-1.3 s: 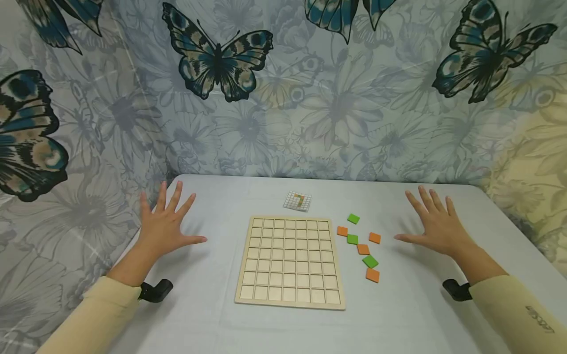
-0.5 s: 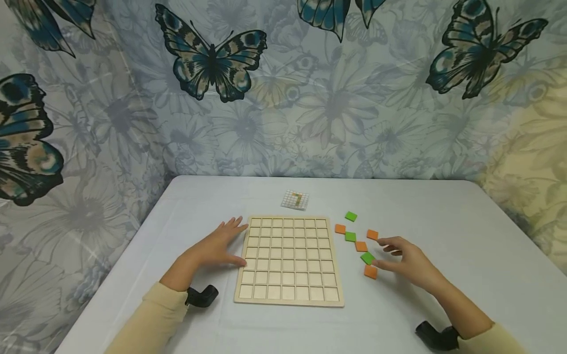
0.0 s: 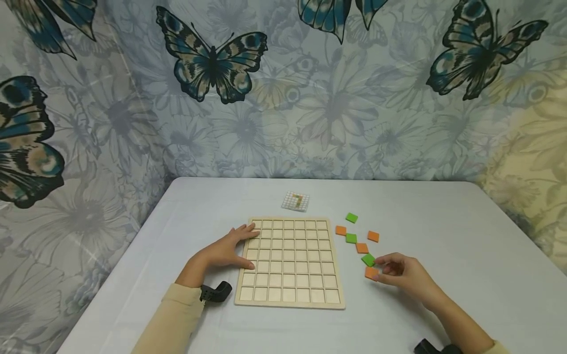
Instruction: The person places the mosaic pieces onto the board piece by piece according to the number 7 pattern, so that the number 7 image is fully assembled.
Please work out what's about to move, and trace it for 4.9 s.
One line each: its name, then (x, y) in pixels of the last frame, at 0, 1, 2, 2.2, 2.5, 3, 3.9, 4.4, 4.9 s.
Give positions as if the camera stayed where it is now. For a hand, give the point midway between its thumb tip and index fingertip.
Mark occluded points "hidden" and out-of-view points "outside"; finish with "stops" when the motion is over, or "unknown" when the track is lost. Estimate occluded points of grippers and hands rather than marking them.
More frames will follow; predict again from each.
orange square tile: (371, 273) (371, 273) (356, 257) (345, 250) (329, 242) (306, 237) (277, 227) (279, 229) (281, 233)
right hand: (382, 270) (381, 276) (368, 260) (356, 253) (339, 245) (316, 239) (286, 227) (287, 230) (288, 235)

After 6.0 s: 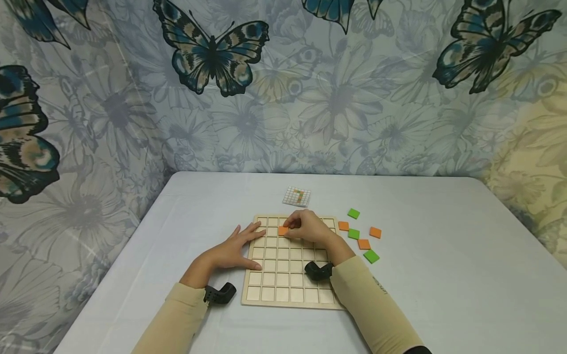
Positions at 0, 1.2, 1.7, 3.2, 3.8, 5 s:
right hand: (291, 232) (291, 232) (291, 231) (351, 247) (370, 259) (381, 261)

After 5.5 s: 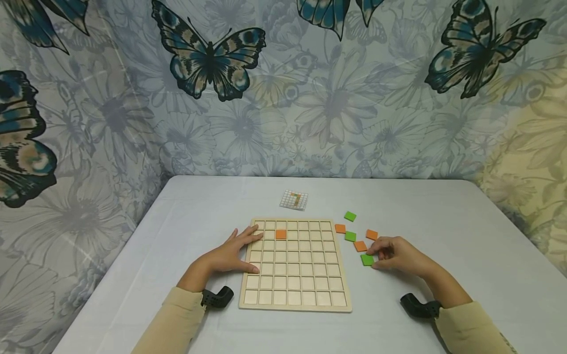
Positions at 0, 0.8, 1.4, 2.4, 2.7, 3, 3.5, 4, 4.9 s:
green square tile: (367, 260) (368, 259) (361, 255) (338, 243) (332, 242) (326, 240) (313, 237) (302, 233) (292, 231)
right hand: (378, 263) (378, 262) (372, 258) (348, 246) (342, 244) (336, 242) (322, 239) (311, 234) (301, 233)

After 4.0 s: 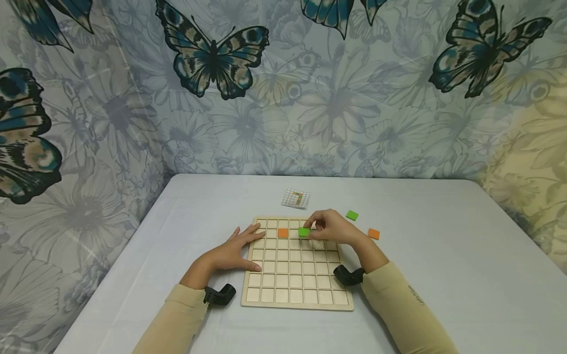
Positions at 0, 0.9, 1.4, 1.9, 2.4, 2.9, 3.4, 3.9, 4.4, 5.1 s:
right hand: (314, 233) (303, 232) (303, 233) (303, 234) (303, 235) (304, 232) (309, 226) (322, 229) (343, 236) (360, 244)

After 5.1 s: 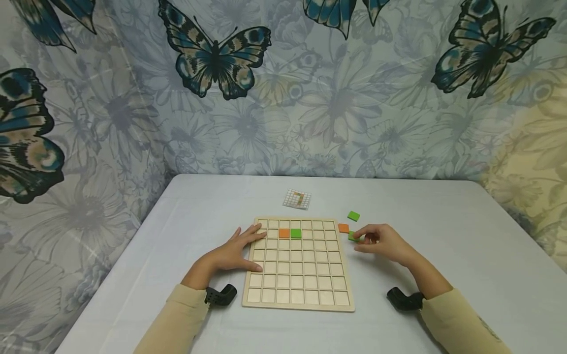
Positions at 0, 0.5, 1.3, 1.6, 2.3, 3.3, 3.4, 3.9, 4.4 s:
orange square tile: hidden (364, 246) (364, 247) (365, 247) (362, 245) (339, 235) (336, 234) (323, 231) (312, 227)
right hand: (363, 245) (374, 245) (376, 249) (376, 249) (373, 246) (349, 237) (346, 237) (332, 233) (320, 229)

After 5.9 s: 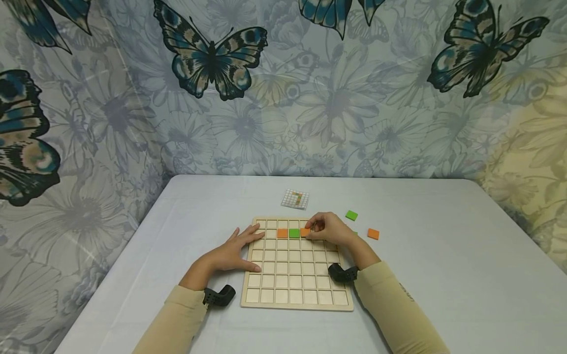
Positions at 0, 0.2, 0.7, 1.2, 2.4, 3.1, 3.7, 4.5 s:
right hand: (314, 234) (313, 234) (314, 235) (313, 234) (319, 231) (339, 239) (356, 237) (361, 237)

